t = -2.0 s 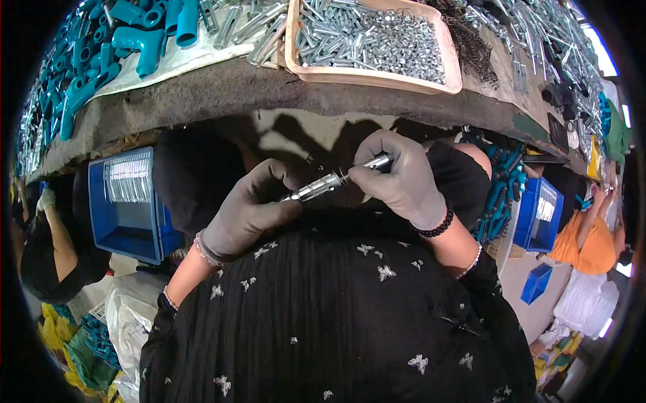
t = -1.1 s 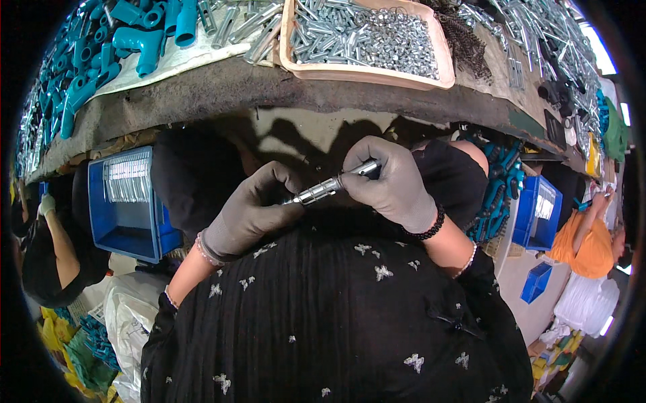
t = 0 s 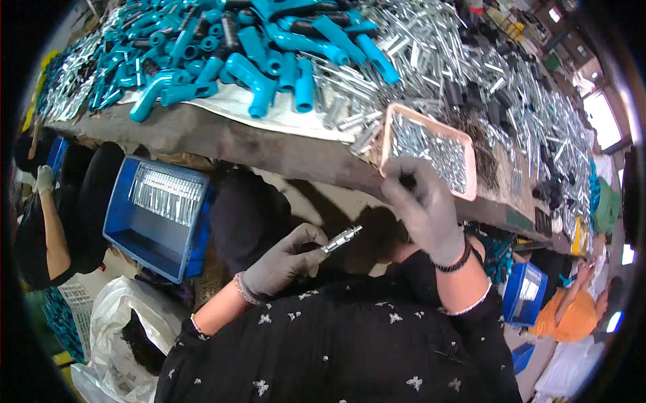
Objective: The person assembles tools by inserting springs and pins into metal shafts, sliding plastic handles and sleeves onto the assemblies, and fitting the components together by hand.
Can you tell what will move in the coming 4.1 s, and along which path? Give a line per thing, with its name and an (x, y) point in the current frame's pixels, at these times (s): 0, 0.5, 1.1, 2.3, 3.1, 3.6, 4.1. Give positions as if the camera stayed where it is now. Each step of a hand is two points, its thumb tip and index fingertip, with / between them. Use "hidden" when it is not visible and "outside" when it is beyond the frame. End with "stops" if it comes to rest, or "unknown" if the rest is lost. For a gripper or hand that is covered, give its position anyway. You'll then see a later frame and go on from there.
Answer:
slotted metal shaft assembly: (335, 243) (312, 235) (313, 237) (342, 256) (357, 223) (360, 220) (358, 218)
teal slotted plastic sleeve: (304, 85) (315, 97) (357, 104) (383, 248) (351, 225) stops
left hand: (324, 256)/(324, 247) (304, 247)/(309, 236) (302, 238)/(304, 237) (358, 233)/(358, 225) (349, 241)/(353, 233) (351, 239)/(353, 229) (351, 235)/(352, 227)
right hand: (386, 186)/(386, 170) (299, 77)/(316, 58) (366, 89)/(372, 71) (396, 245)/(395, 239) (398, 166)/(391, 155) (400, 166)/(390, 160) (393, 189)/(393, 164)

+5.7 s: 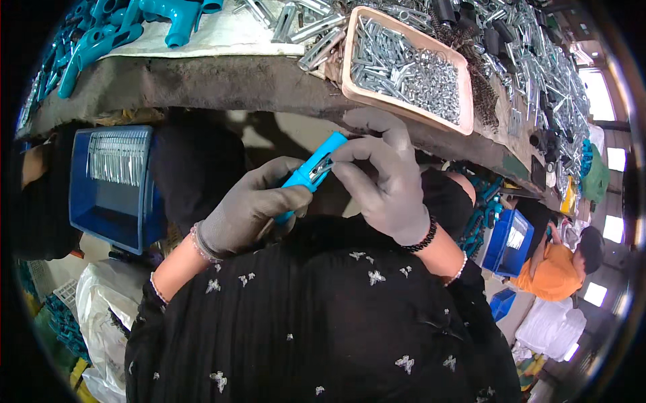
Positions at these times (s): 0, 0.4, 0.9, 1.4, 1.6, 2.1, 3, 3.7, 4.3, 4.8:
slotted metal shaft assembly: (319, 169) hidden hidden hidden (304, 225) (315, 213) hidden (285, 213) (278, 219) (264, 226)
teal slotted plastic sleeve: (311, 173) (309, 177) (308, 186) (337, 173) (355, 161) (355, 133) (329, 153) (314, 133) (310, 130) (297, 148)
small metal pin: (325, 167) (315, 181) hidden hidden hidden hidden hidden hidden hidden hidden
small metal stud: hidden hidden hidden hidden hidden (427, 113) hidden (429, 76) (334, 136) hidden
left hand: (307, 195)/(312, 181) (309, 197)/(314, 183) (308, 204)/(319, 180) (319, 195)/(332, 165) (341, 176)/(350, 150) (350, 148)/(355, 132) (324, 167)/(333, 171) (300, 119)/(328, 136) (270, 107)/(326, 139) (234, 130)/(318, 167)
right hand: (342, 166)/(343, 154) (332, 176)/(334, 170) (321, 193)/(324, 176) (445, 109)/(447, 89) (424, 96)/(421, 85) (437, 114)/(433, 102) (415, 99)/(417, 91) (444, 86)/(437, 79) (335, 145)/(336, 124) (303, 164)/(311, 139)

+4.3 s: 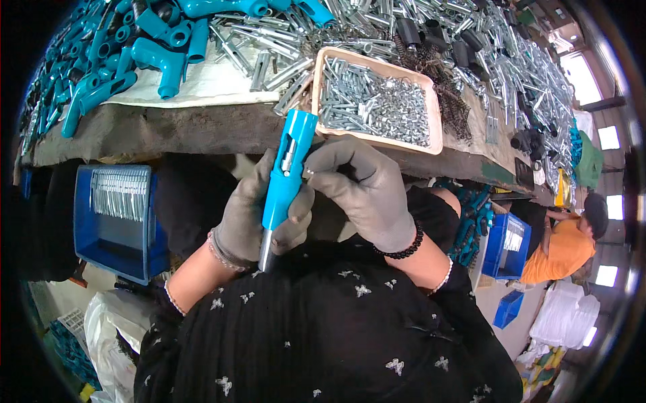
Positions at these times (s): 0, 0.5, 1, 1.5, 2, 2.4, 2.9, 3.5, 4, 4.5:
slotted metal shaft assembly: (266, 248) (254, 254) (222, 197) (252, 250) hidden hidden hidden hidden hidden hidden
teal slotted plastic sleeve: (288, 169) (277, 187) (188, 128) (266, 187) (306, 180) (355, 196) (372, 196) (399, 189) (336, 217) (320, 203)
black ribbed grip sleeve: (408, 32) (408, 32) (408, 32) (423, 22) (468, 13) (421, 165) (418, 179) (376, 202) (340, 190) (332, 189)
left hand: (252, 152)/(302, 175) (222, 177)/(298, 200) (164, 129)/(201, 120) (228, 192)/(286, 184) (290, 169)/(320, 179) (348, 195)/(350, 191) (360, 212)/(350, 200) (400, 218)/(386, 208) (357, 200)/(352, 206) (346, 203)/(341, 200)
right hand: (309, 181)/(310, 161) (283, 199)/(291, 176) (239, 168)/(263, 150) (412, 14)/(426, 10) (485, 16)/(461, 3) (441, 177)/(447, 146) (419, 185)/(425, 154) (413, 188)/(427, 153) (488, 129)/(487, 125) (502, 145)/(498, 136)

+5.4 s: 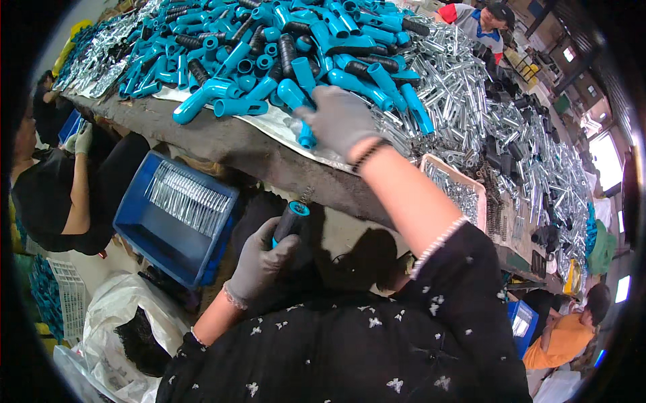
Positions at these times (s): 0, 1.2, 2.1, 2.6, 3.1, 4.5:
teal slotted plastic sleeve: (278, 240) (356, 294) (355, 300) (381, 308) (384, 293) hidden
black ribbed grip sleeve: (289, 224) (378, 289) (374, 293) (401, 309) (403, 295) hidden
teal pistol-grip handle: (298, 105) (445, 267) (441, 296) (449, 311) (452, 292) (434, 261)
left hand: (297, 238)/(294, 226) (379, 306)/(369, 283) (375, 315)/(370, 289) (396, 322)/(390, 301) (398, 310)/(394, 291) (386, 300)/(384, 286)
right hand: (308, 111)/(319, 102) (432, 294)/(472, 242) (449, 302)/(451, 275) (477, 296)/(483, 268) (475, 253)/(482, 229) (392, 324)/(408, 306)

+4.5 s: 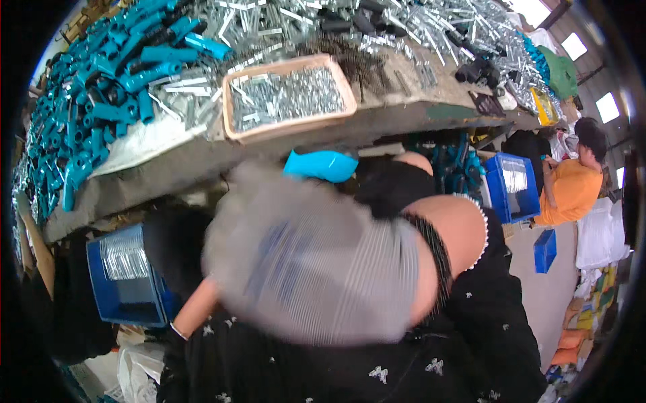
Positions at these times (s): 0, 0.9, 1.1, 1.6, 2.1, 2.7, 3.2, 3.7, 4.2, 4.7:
teal slotted plastic sleeve: hidden (264, 243) (263, 242) (226, 230) (199, 179) (230, 158) (256, 141) (323, 199) (228, 209) (206, 235)
black ribbed grip sleeve: hidden (276, 225) (274, 225) (230, 208) (194, 142) (375, 161) (271, 96) (363, 171) (236, 179) (202, 207)
teal pistol-grip handle: (318, 165) (324, 171) (324, 171) (263, 143) (228, 8) (454, 162) outside (483, 142) (299, 91) (206, 83)
left hand: (290, 239)/(283, 224) (292, 249)/(284, 236) (294, 247)/(287, 233) (246, 222)/(239, 214) (228, 150)/(212, 137) (317, 160)/(323, 133) (291, 143)/(269, 120) (335, 195)/(329, 160) (249, 187)/(233, 175) (237, 213)/(231, 205)
right hand: (250, 274)/(260, 242) (254, 325)/(254, 301) (263, 318)/(261, 293) (300, 240)/(284, 230) (305, 227)/(304, 222) (270, 237)/(258, 224) (294, 244)/(290, 241) (271, 239)/(258, 232) (255, 354)/(259, 339) (289, 358)/(259, 345)

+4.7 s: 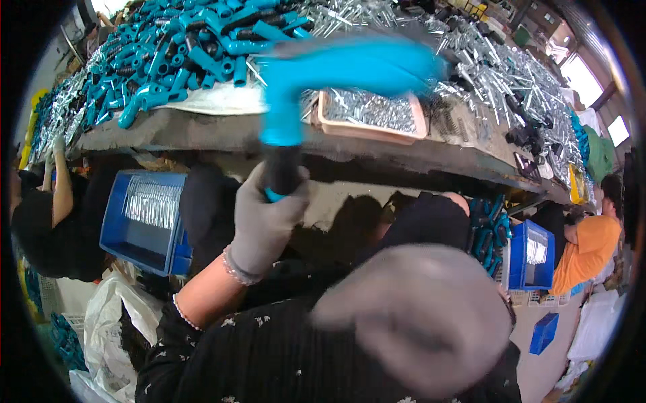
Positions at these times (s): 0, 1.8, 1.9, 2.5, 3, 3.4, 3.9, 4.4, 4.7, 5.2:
slotted metal shaft assembly: hidden (314, 215) (314, 221) (307, 238) (307, 235) (311, 236) (311, 236) (310, 238) (311, 238) hidden
teal slotted plastic sleeve: (275, 194) (270, 211) (270, 215) (262, 234) (262, 233) (266, 234) (267, 232) (268, 232) (268, 233) (323, 206)
black ribbed grip sleeve: (283, 168) (238, 209) (238, 211) (228, 231) (227, 232) (233, 233) (233, 231) (235, 229) (235, 231) (349, 204)
teal pistol-grip handle: (333, 66) (194, 212) (193, 213) (180, 234) (178, 239) (182, 238) (183, 235) (185, 231) (184, 233) (402, 208)
metal nozzle tip: hidden (348, 215) (347, 219) (339, 235) (343, 233) (347, 236) (347, 237) (347, 239) (343, 239) hidden
left hand: (314, 185)/(310, 177) (285, 216)/(300, 204) (284, 218)/(299, 206) (282, 237)/(291, 223) (281, 236)/(292, 221) (285, 235)/(295, 221) (286, 236)/(295, 223) (285, 234)/(296, 222) (284, 234)/(296, 223) (320, 215)/(318, 194)
right hand: (350, 314)/(330, 289) (345, 231)/(353, 209) (345, 234)/(352, 212) (345, 242)/(339, 233) (338, 243)/(341, 220) (345, 238)/(343, 220) (341, 239)/(341, 232) (339, 248)/(341, 236) (347, 243)/(347, 236) (416, 170)/(380, 185)

